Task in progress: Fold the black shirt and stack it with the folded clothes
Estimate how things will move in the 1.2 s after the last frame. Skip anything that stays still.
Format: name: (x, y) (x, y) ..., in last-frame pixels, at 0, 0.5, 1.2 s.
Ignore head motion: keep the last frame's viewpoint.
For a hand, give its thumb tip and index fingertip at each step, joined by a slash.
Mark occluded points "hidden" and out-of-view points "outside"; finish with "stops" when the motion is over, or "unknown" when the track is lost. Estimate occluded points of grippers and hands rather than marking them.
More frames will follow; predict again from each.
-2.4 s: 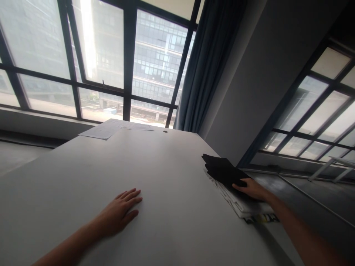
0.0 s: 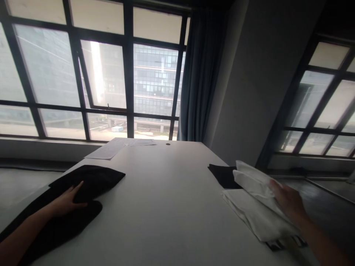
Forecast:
plain black garment: (69, 203) (31, 233) (31, 233)
white garment: (258, 186) (184, 162) (70, 194)
left hand: (83, 199)/(81, 187) (76, 202)/(74, 203) (53, 200)/(46, 189)
right hand: (270, 179)/(274, 191) (198, 110)/(198, 118) (151, 215)/(149, 213)

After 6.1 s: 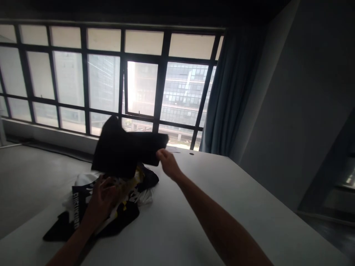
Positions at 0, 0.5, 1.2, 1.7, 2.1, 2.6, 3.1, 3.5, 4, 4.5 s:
black shirt with yellow and white print: (108, 196) (111, 214) stops
black shirt with gray logo: (128, 149) (117, 178) (123, 183) (178, 218) (191, 222) (209, 235) (198, 232) (212, 242) (217, 242) (198, 234)
left hand: (111, 187)/(113, 181) (98, 189)/(97, 184) (104, 188)/(103, 187) outside/(211, 253) (170, 221)/(171, 208) (176, 226)/(178, 223) (164, 210)/(165, 206) (164, 216)/(164, 211) (169, 186)/(161, 184) (172, 214)/(167, 211)
right hand: (156, 152)/(155, 157) (164, 171)/(160, 171) (204, 257)/(197, 238) outside/(209, 226) (237, 235)/(225, 230) (258, 228)/(256, 218) (229, 235)/(223, 234) (260, 227)/(252, 230) (283, 196)/(277, 198) (233, 222)/(234, 216)

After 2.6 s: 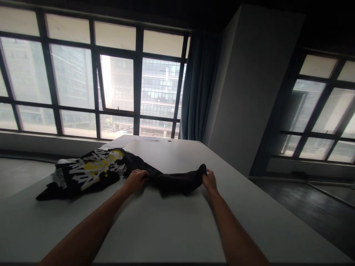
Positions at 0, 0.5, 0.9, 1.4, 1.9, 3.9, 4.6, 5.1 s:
black shirt with gray logo: (171, 182) (162, 179) (172, 184) (171, 177) (165, 185) (173, 181) stops
left hand: (147, 179)/(149, 178) (138, 169)/(139, 168) (139, 176)/(140, 174) (137, 147)/(132, 148) (145, 173)/(142, 173) (140, 202)/(147, 180) (136, 192)/(140, 189) (137, 198)/(136, 193)
right hand: (202, 172)/(203, 168) (181, 175)/(179, 178) (199, 168)/(197, 173) (211, 147)/(209, 150) (189, 174)/(191, 172) unknown

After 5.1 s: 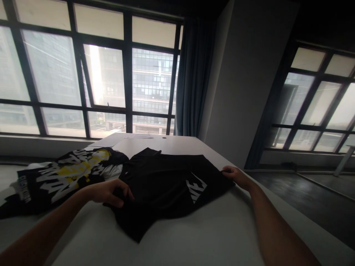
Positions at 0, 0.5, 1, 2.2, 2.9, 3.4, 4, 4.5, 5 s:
black shirt with gray logo: (166, 185) (174, 173) (175, 176) (180, 184) (185, 185) (186, 181) (184, 182) (178, 185) (174, 182)
left hand: (122, 208)/(121, 201) (128, 166)/(127, 172) (125, 185)/(125, 176) (136, 195)/(137, 176) (133, 179)/(130, 180) (127, 185)/(127, 175) (128, 186)/(127, 180) (137, 204)/(140, 179) (139, 195)/(142, 180)
right hand: (221, 174)/(220, 174) (223, 170)/(223, 171) (230, 181)/(228, 175) (205, 179)/(209, 179) (163, 173)/(160, 169) (159, 171)/(157, 165) (155, 171)/(154, 165) (156, 157)/(158, 155) (154, 153)/(152, 149)

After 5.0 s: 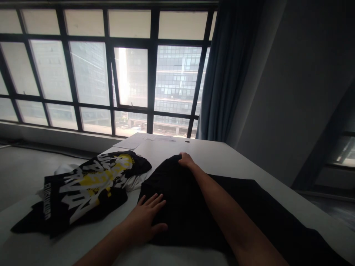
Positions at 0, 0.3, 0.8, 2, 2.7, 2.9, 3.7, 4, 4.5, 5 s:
black shirt with gray logo: (211, 211) (215, 219) (227, 220) (205, 214) (209, 221) (208, 211) (211, 210) (201, 207) (198, 202) (196, 192)
left hand: (166, 227)/(168, 202) (156, 196)/(150, 175) (150, 199)/(156, 202) (150, 212)/(156, 212) (164, 235)/(167, 220) (156, 215)/(166, 208) (178, 232)/(184, 216) (172, 248)/(180, 226) (181, 260)/(184, 218) (183, 240)/(182, 204)
right hand: (180, 162)/(177, 158) (177, 184)/(168, 175) (189, 220)/(182, 191) (244, 192)/(235, 187) (246, 219)/(237, 203) (219, 211)/(211, 197) (224, 194)/(229, 186) (211, 187)/(215, 181) (196, 194)/(196, 188) (198, 225)/(196, 208)

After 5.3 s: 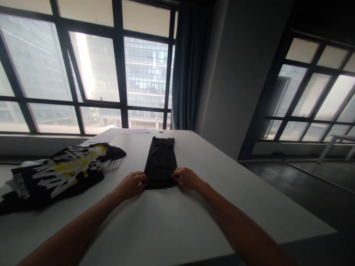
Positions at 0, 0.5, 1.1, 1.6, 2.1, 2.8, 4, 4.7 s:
black shirt with gray logo: (161, 163) (165, 164) (166, 166) (166, 165) (167, 172) (165, 207) (160, 189) (157, 190)
left hand: (146, 183)/(148, 184) (155, 186)/(155, 185) (157, 193)/(159, 184) (152, 177)/(154, 178) (154, 193)/(156, 183) (152, 184)/(152, 181) (146, 157)/(144, 155) (141, 158)/(135, 157)
right hand: (177, 180)/(173, 180) (185, 182)/(178, 176) (185, 179)/(184, 178) (192, 187)/(182, 182) (179, 184)/(176, 177) (174, 177)/(174, 176) (167, 161)/(166, 157) (167, 164)/(166, 158)

